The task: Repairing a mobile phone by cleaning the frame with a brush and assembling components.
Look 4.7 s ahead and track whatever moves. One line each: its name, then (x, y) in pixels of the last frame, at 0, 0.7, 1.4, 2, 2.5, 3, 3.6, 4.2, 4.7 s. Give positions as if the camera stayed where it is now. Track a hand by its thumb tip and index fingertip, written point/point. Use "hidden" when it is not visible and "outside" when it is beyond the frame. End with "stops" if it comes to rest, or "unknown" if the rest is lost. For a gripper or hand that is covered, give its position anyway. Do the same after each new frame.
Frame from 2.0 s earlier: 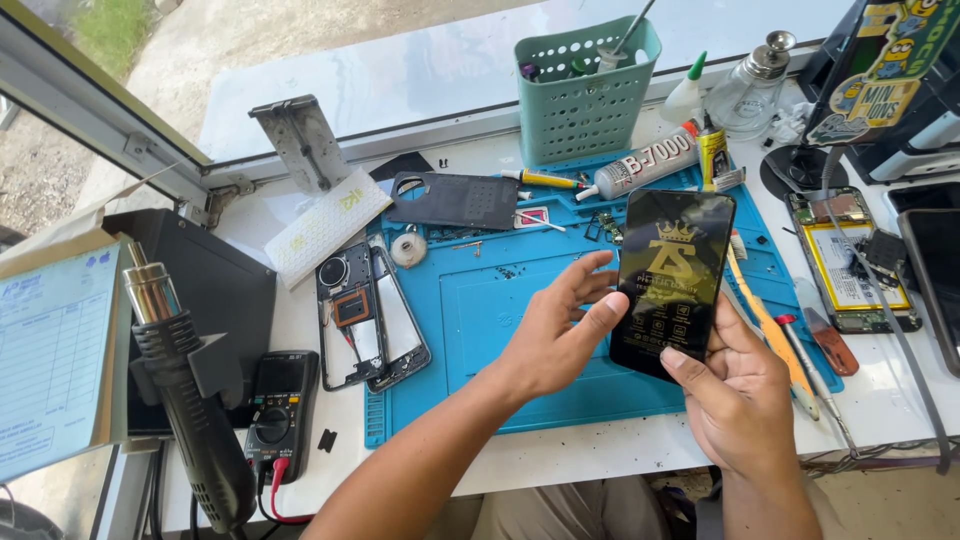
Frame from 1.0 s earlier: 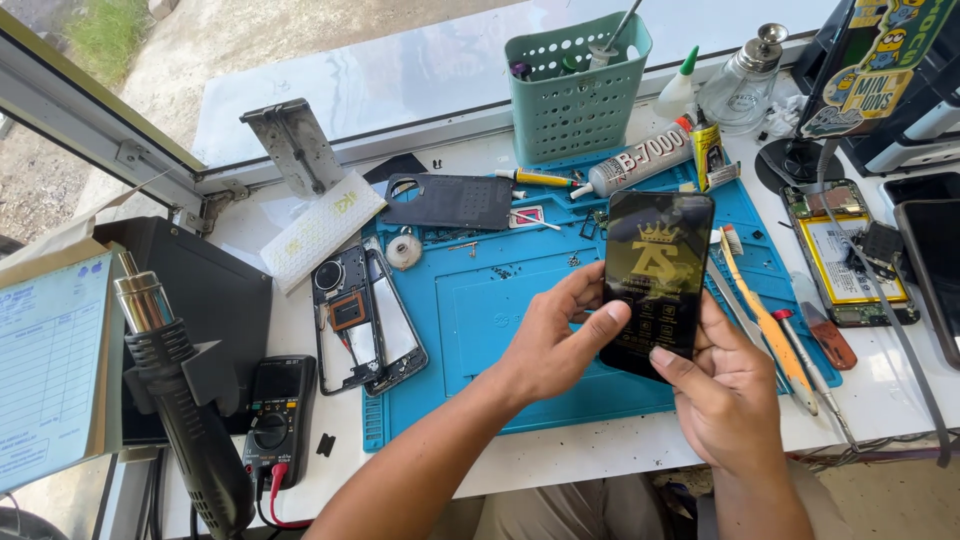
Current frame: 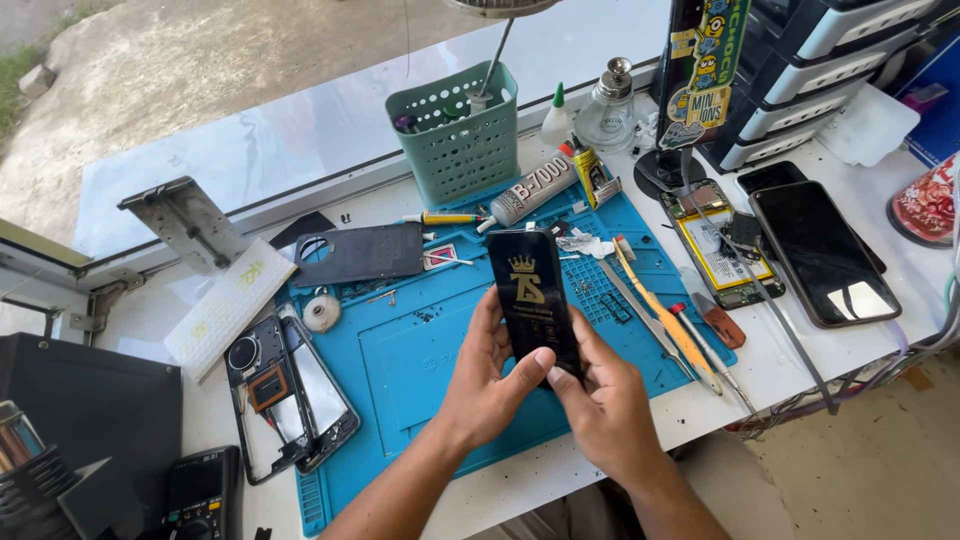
black smartphone with back cover removed: (534, 307) (482, 325) (495, 329) (535, 367) (548, 375) (550, 375) (547, 372) (543, 371) (539, 367)
left hand: (548, 351)/(507, 280) (510, 340)/(494, 274) (503, 352)/(535, 290) (522, 390)/(561, 349) (535, 397)/(558, 364) (540, 396)/(560, 365) (539, 390)/(559, 363) (535, 388)/(554, 362) (533, 382)/(541, 350)
right hand: (550, 364)/(560, 298) (495, 418)/(501, 322) (537, 420)/(543, 319) (590, 357)/(587, 305) (584, 355)/(567, 332) (583, 352)/(571, 349) (578, 342)/(561, 329) (573, 341)/(557, 322) (570, 333)/(550, 309)

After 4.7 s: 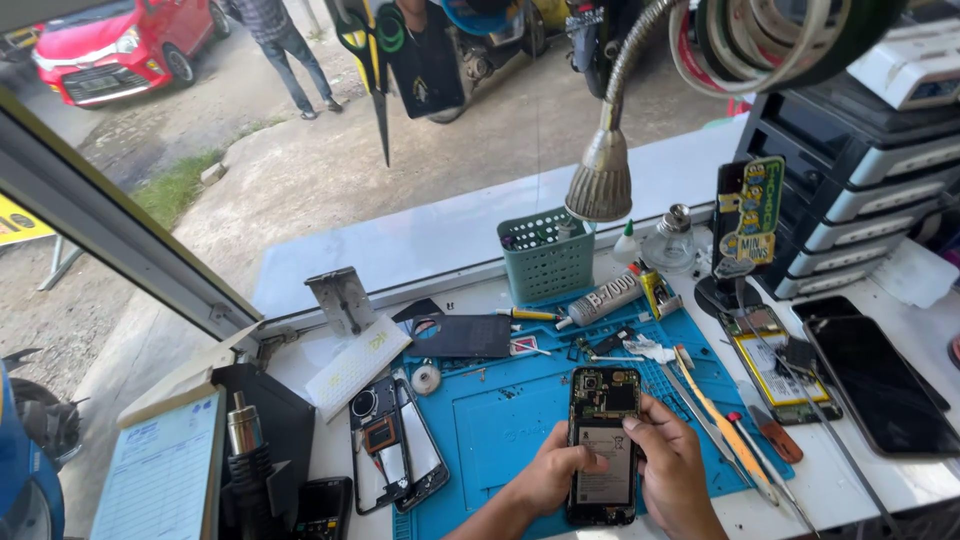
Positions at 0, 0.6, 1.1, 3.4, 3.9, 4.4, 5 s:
black smartphone with back cover removed: (603, 445) (608, 436) (617, 423) (599, 417) stops
left hand: (597, 457)/(605, 432) (606, 453)/(621, 439) (612, 445)/(628, 435) (599, 427)/(630, 396) (601, 422)/(635, 398) (601, 419)/(622, 385) (603, 423)/(633, 404)
right hand: (630, 418)/(614, 397) (635, 413)/(628, 390) (637, 407)/(634, 388) unknown

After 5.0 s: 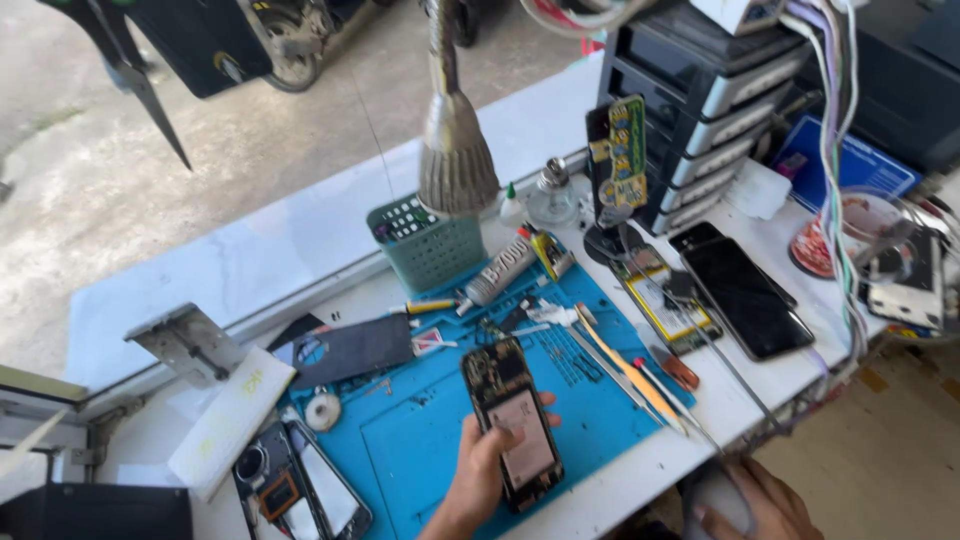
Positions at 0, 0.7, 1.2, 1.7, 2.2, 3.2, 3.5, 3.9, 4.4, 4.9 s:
black smartphone with back cover removed: (513, 423) (517, 426) (514, 426) (509, 424) (494, 411) (484, 403) (482, 403) (480, 404) stops
orange toothbrush: (630, 372) (630, 372) (630, 372) (630, 372) (630, 372) (630, 372) (630, 372) (630, 372) (605, 354) (616, 339)
left hand: (518, 428)/(545, 395) (521, 430)/(543, 392) (522, 424)/(540, 387) (515, 427)/(536, 398) (495, 416)/(512, 384) (479, 397)/(504, 377) (473, 402)/(509, 377) (472, 408)/(506, 376) (467, 406)/(498, 365) (458, 403)/(494, 362)
right hand: (703, 512)/(724, 453) (643, 513)/(667, 466) (728, 501)/(737, 502) (556, 431)/(562, 374) (529, 429)/(539, 363) (535, 423)/(521, 389) (533, 427)/(522, 386) (529, 431)/(523, 395) (621, 373)/(629, 353) (627, 359)/(631, 344)

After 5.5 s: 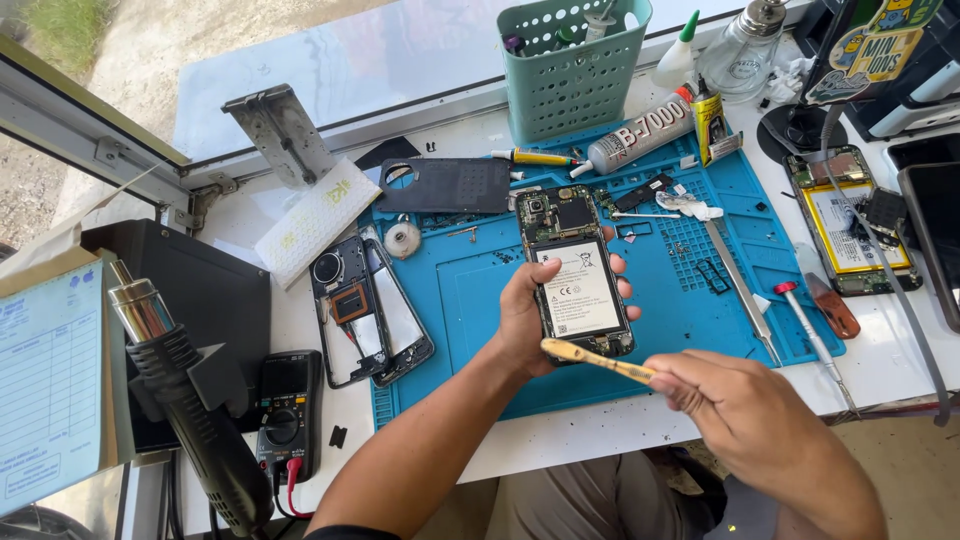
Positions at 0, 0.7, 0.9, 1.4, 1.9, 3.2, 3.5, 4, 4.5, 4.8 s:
black smartphone with back cover removed: (574, 274) (572, 271) (568, 269) (565, 268) (567, 266) (552, 258) (550, 258) (540, 255) (563, 268) (551, 259)
orange toothbrush: (622, 369) (709, 362) (672, 373) (725, 341) (695, 368) (707, 341) (682, 334) (675, 318) (620, 360) (673, 343)
left hand: (555, 264)/(612, 231) (556, 265)/(615, 227) (553, 267)/(610, 222) (550, 268)/(609, 220) (551, 271)/(614, 222) (534, 260)/(591, 210) (528, 252)/(584, 210) (516, 243)/(569, 205) (546, 262)/(599, 226) (538, 260)/(586, 220)
right hand: (668, 384)/(651, 372) (755, 381)/(733, 364) (712, 385)/(689, 378) (770, 364)/(749, 372) (732, 378)/(714, 387) (746, 358)/(727, 365) (716, 354)/(704, 373) (704, 345)/(685, 352) (630, 378)/(642, 364) (680, 361)/(688, 349)

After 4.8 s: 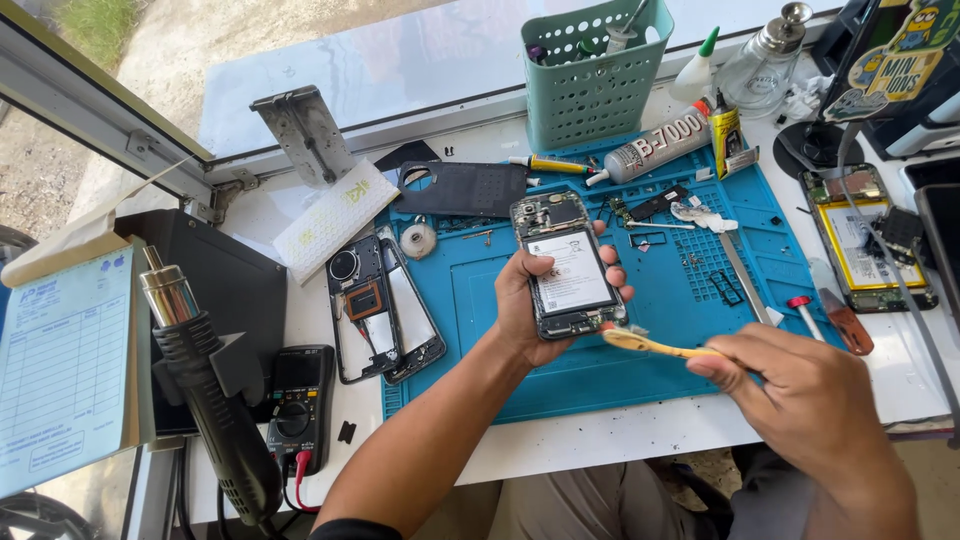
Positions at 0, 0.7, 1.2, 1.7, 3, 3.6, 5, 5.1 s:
black smartphone with back cover removed: (567, 264) (583, 281) (571, 271) (590, 285) (585, 280) stops
orange toothbrush: (684, 353) (622, 369) (692, 376) (632, 370) (673, 364) (723, 353) (722, 365) (716, 366)
left hand: (554, 264)/(603, 228) (566, 276)/(619, 242) (556, 266)/(605, 231) (576, 280)/(627, 248) (569, 278)/(617, 245) stops
right hand: (691, 370)/(700, 358) (631, 383)/(644, 374) (703, 392)/(703, 382) (638, 380)/(664, 371) (678, 375)/(686, 366) (733, 369)/(728, 359) (732, 381)/(723, 372) (722, 381)/(717, 376)

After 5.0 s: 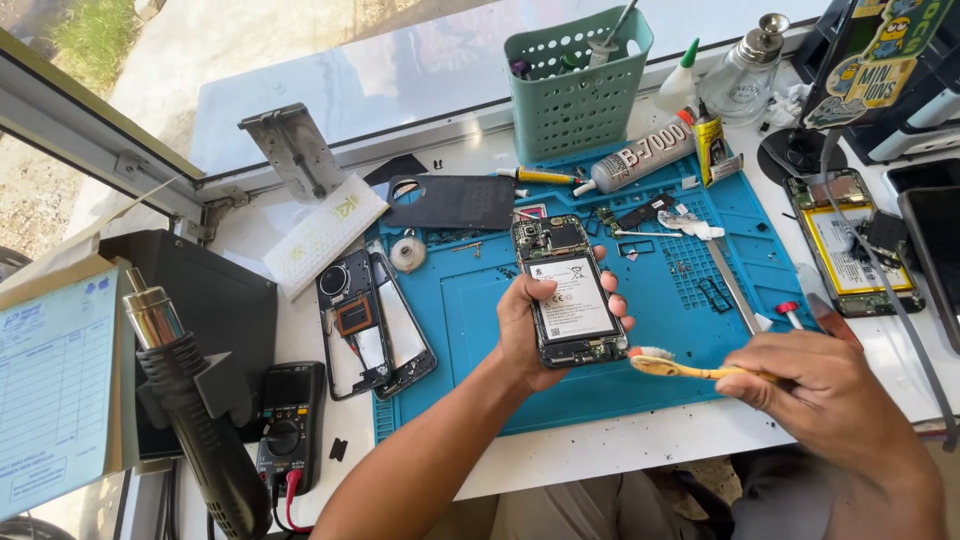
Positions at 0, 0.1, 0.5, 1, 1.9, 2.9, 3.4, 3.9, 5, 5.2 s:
black smartphone with back cover removed: (569, 291) (568, 292) (576, 296) (604, 311) (633, 342) (639, 363) (643, 371) (629, 332) (655, 296) (667, 283)
orange toothbrush: (711, 374) (704, 375) (619, 392) (708, 317) (769, 336) (746, 304) (735, 306) (810, 287) (786, 302) (786, 302)
left hand: (554, 289)/(601, 253) (553, 288)/(602, 253) (565, 295)/(613, 254) (595, 328)/(659, 286) (617, 371)/(695, 326) (646, 405)/(685, 381) (651, 415)/(700, 401) (626, 342)/(678, 299) (622, 309)/(636, 256) (619, 303)/(623, 247)
right hand: (721, 390)/(713, 381) (711, 391)/(707, 385) (625, 398)/(643, 393) (735, 347)/(718, 309) (798, 363)/(782, 332) (659, 342)/(700, 296) (658, 343)/(693, 299) (808, 326)/(827, 267) (674, 358)/(650, 317) (704, 341)/(668, 302)

